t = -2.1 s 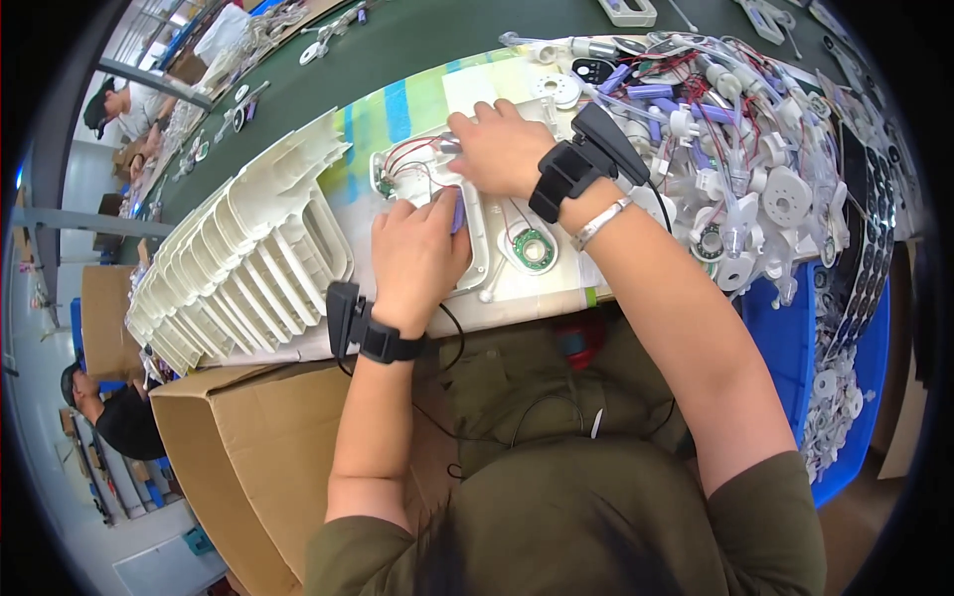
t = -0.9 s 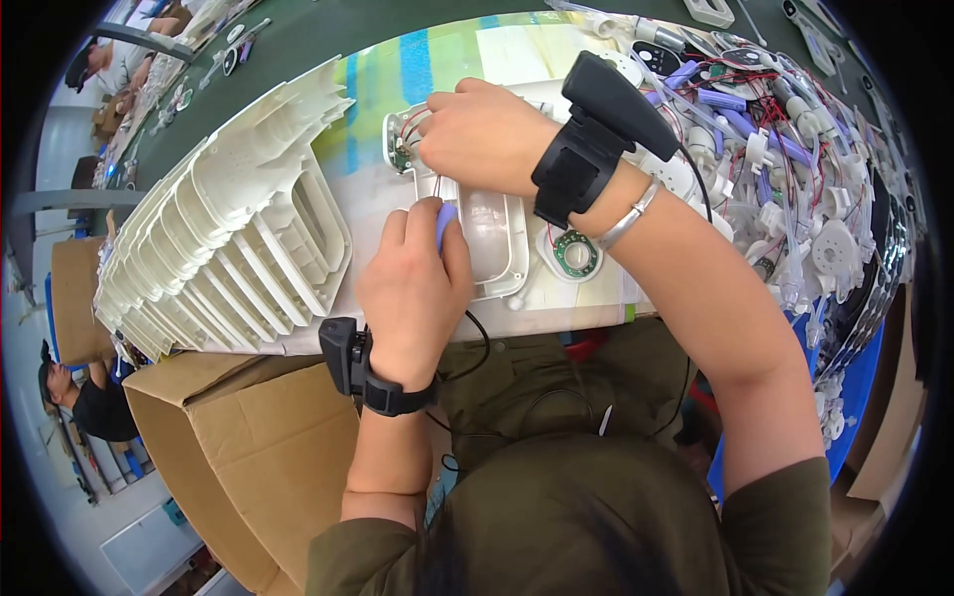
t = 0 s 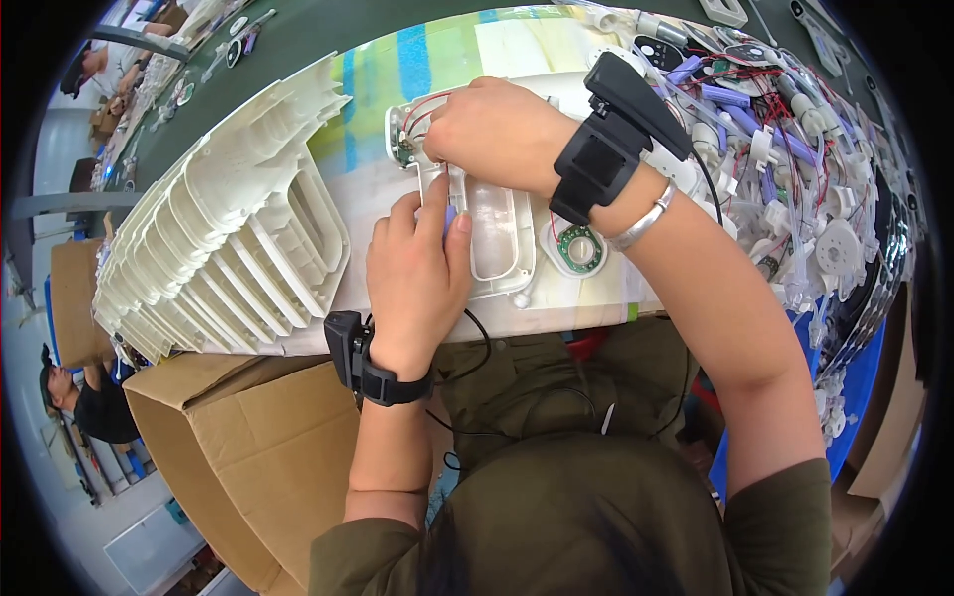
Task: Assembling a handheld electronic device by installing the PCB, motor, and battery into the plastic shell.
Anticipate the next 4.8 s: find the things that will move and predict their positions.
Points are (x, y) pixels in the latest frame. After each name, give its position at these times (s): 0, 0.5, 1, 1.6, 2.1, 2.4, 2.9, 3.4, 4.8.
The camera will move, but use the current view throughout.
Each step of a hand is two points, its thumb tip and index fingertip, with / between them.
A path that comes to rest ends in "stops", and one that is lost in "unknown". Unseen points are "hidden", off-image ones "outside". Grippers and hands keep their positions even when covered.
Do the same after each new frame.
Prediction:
white plastic gun-shaped shell: (484, 197) (577, 239) (577, 239) (577, 239) (577, 239) (577, 239) (478, 173) (468, 210) (464, 217)
wired motor, PCB and battery assembly: (444, 143) (491, 132) (516, 135) (545, 102) (518, 107) (503, 118) (473, 123) (464, 161) (462, 167)
left hand: (461, 223)/(443, 181) (415, 249)/(390, 207) (472, 138)/(464, 118) (584, 149)/(574, 133) (509, 118)/(507, 122) (495, 128)/(498, 124) (456, 140)/(425, 91) (469, 203)/(426, 154) (475, 208)/(433, 160)
right hand: (466, 151)/(464, 155) (542, 191)/(543, 165) (603, 161)/(621, 109) (594, 62)/(599, 37) (545, 94)/(560, 71) (529, 130)/(536, 79) (572, 73)/(599, 63) (571, 111)/(600, 115) (561, 190)/(538, 173)

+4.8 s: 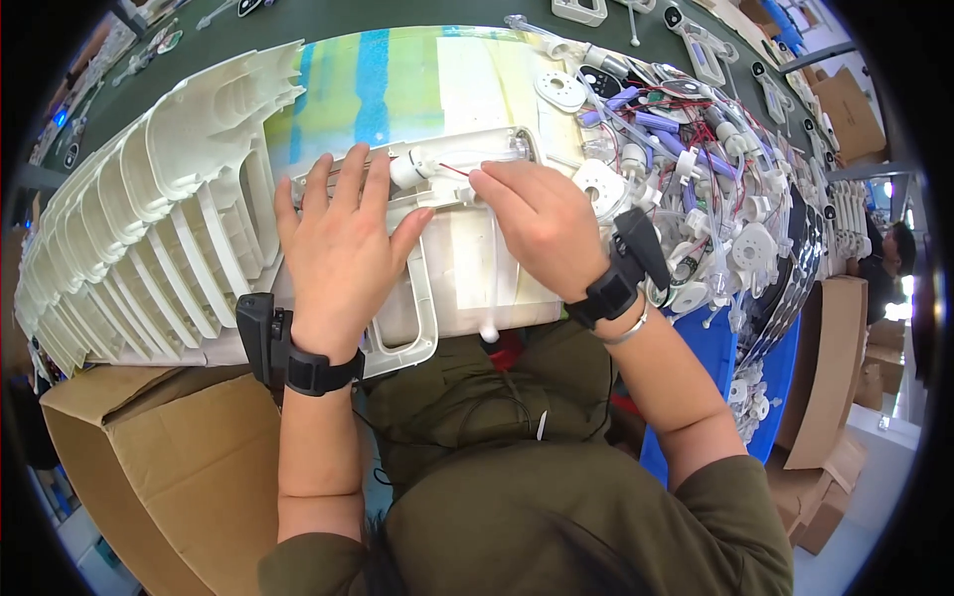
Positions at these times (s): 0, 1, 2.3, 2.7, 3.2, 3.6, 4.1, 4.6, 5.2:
white plastic gun-shaped shell: (417, 212) (388, 221) (399, 225) (402, 230) (404, 216) outside outside outside outside
wired motor, PCB and battery assembly: (405, 170) (389, 171) (401, 190) (399, 191) (401, 179) outside outside outside outside
white plastic gun-shaped shell: (256, 142) (256, 142) (256, 142) (256, 142) (256, 142) (256, 142) (256, 142) (256, 142) (363, 125)
left hand: (413, 212)/(378, 161) (342, 204)/(348, 175) (399, 213)/(369, 155) (401, 216)/(372, 155) (401, 210)/(374, 156) outside outside outside (314, 63)/(342, 36)
right hand: (499, 197)/(480, 180) (428, 181)/(399, 147) (439, 189)/(436, 167) (442, 224)/(445, 211) (442, 212)/(438, 192) (528, 327)/(535, 306) (515, 328)/(511, 308) (523, 303)/(524, 287) (553, 321)/(562, 310)

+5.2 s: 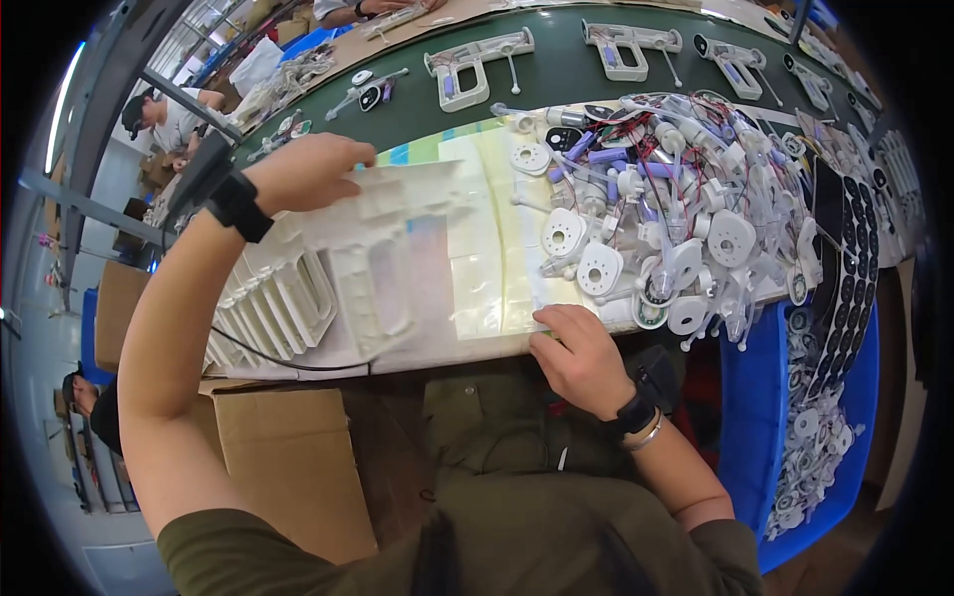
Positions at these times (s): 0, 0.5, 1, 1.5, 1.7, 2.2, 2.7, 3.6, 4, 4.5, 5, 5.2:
white plastic gun-shaped shell: (380, 223) (427, 259) stops
wired motor, PCB and battery assembly: (368, 91) (368, 91) (378, 88) (358, 52) outside (462, 381) (437, 228) (458, 237) (446, 216) (431, 230) stops
left hand: (342, 189)/(355, 168) (347, 53)/(348, 49) (375, 108)/(374, 102) outside/(292, 1) outside (324, 249)/(365, 190) (327, 79)/(347, 86) (255, 189)/(265, 161) (374, 230)/(367, 214) (365, 243)/(352, 232) (369, 250)/(356, 233) (375, 253)/(362, 234)
right hand: (541, 352)/(542, 341) (525, 339)/(520, 324) (524, 347)/(522, 336) (522, 338)/(518, 324) (507, 358)/(502, 344) (449, 253)/(474, 213) (414, 264)/(455, 192) (415, 298)/(412, 259) (434, 242)/(436, 214) (435, 243)/(439, 225) stops

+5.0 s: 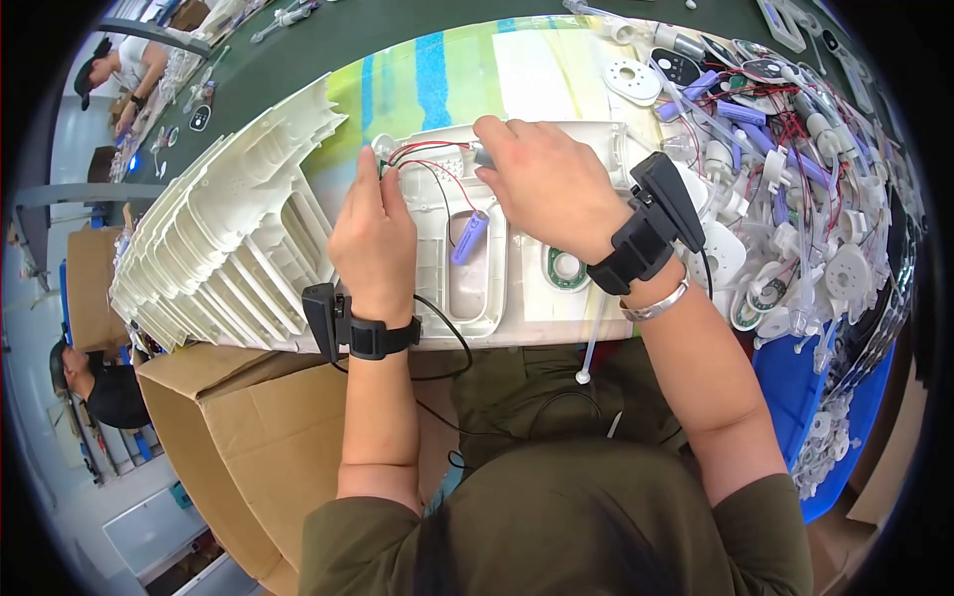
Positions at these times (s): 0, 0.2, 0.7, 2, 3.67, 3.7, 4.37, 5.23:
wired motor, PCB and battery assembly: (480, 155) (482, 157) (484, 145) (449, 167) (506, 161) (506, 161) (540, 182) (496, 167)
left hand: (392, 178)/(371, 153) (401, 181)/(380, 154) (451, 231)/(421, 196) (431, 268)/(428, 237) (400, 254)/(391, 226) (398, 252)/(389, 225) (549, 223)/(551, 198) (587, 236)/(582, 219)
right hand: (488, 174)/(499, 151) (492, 174)/(496, 145) (491, 155)/(496, 133) (460, 184)/(462, 188) (606, 211)/(610, 181) (619, 228)/(627, 195) (581, 264)/(590, 238) (658, 256)/(656, 228)

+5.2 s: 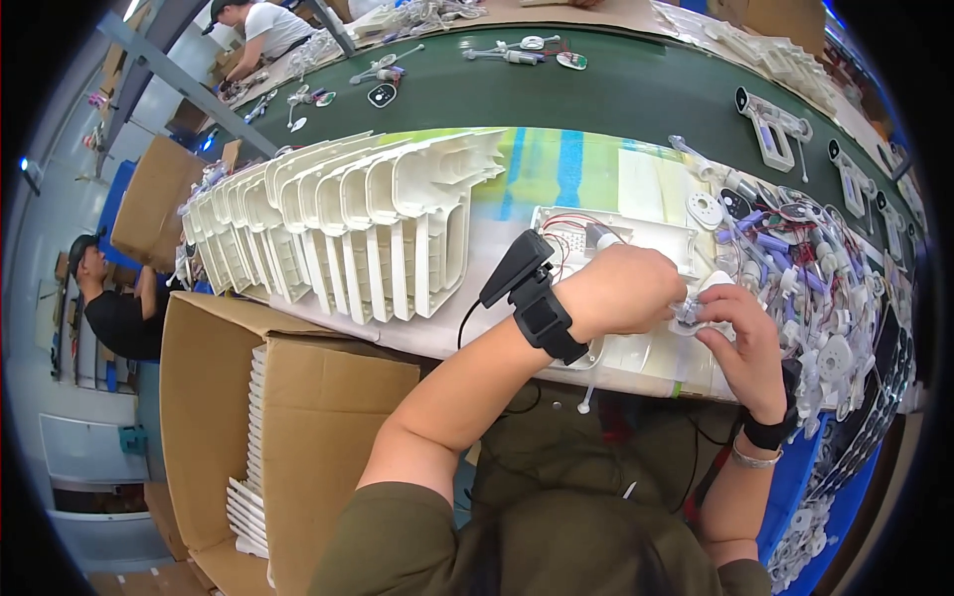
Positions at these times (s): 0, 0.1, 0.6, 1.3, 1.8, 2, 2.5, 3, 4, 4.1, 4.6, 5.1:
white plastic gun-shaped shell: (604, 261) (604, 261) (604, 261) (606, 274) (580, 308) (578, 308) (577, 306) (584, 295) stops
wired motor, PCB and battery assembly: (614, 244) (610, 240) (602, 239) (611, 240) (581, 279) (580, 281) (578, 281) (592, 264) (589, 267) (584, 267) (607, 238) (591, 262)
left hand: (659, 310)/(657, 299) (666, 301)/(663, 289) (672, 277)/(674, 270) (599, 279)/(587, 222) (572, 323)/(562, 258) (572, 324)/(564, 258) (571, 325)/(564, 260) (577, 304)/(572, 240) (556, 288)/(559, 230) (541, 274)/(552, 229) (558, 249)/(557, 242) (570, 281)/(553, 264)
right hand: (705, 330)/(708, 308) (702, 312)/(708, 289) (699, 276)/(714, 243) (698, 249)/(715, 257) (673, 269)/(691, 278) (670, 278)/(690, 285) (665, 289)/(687, 285) (675, 290)/(668, 267) (652, 305)/(643, 277) (626, 283)/(615, 257) (623, 257)/(624, 230) (607, 280)/(610, 257)

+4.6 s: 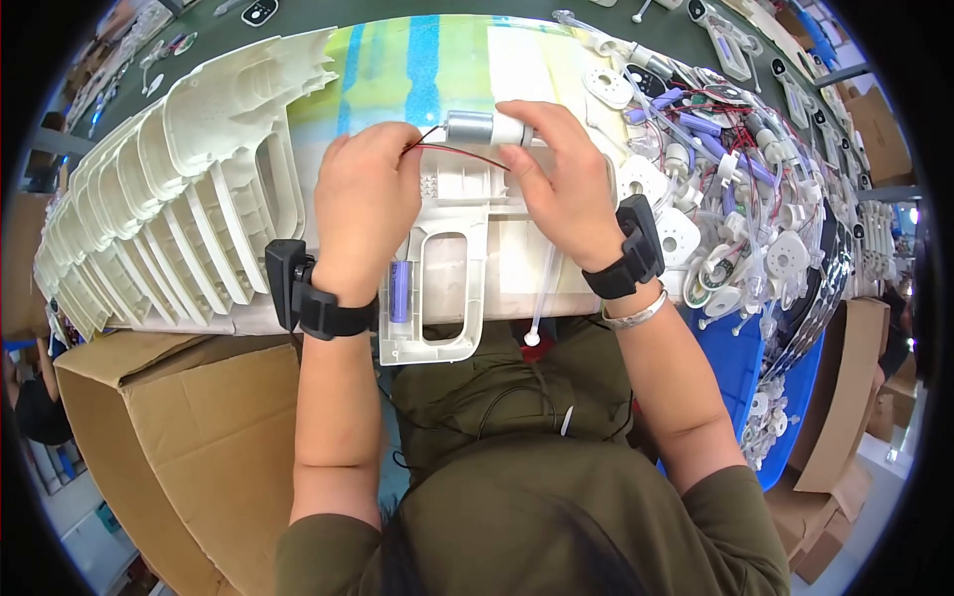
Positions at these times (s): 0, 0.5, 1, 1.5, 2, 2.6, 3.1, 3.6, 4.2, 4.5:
white plastic gun-shaped shell: (450, 209) (450, 209) (464, 220) (466, 202) outside outside outside stops
wired motor, PCB and battery assembly: (480, 130) (463, 164) (477, 179) (480, 166) outside outside outside stops
white plastic gun-shaped shell: (276, 116) (276, 116) (276, 116) (276, 116) (276, 116) (284, 106) (293, 96) (479, 88) (524, 102) (524, 102)
left hand: (416, 156)/(413, 148) (440, 194)/(413, 177) (459, 198)/(463, 135) (473, 193)/(481, 137) outside outside (287, 82)/(268, 56) (442, 44)/(454, 21) (282, 7)/(258, 11) outside
right hand: (506, 151)/(503, 115) (489, 183)/(488, 153) (517, 211)/(518, 198) (522, 211)/(511, 202) (527, 296)/(533, 262) (518, 313)/(517, 291) (520, 298)/(520, 270) (572, 304)/(575, 283) (558, 311)/(565, 287) (556, 310)/(567, 285)

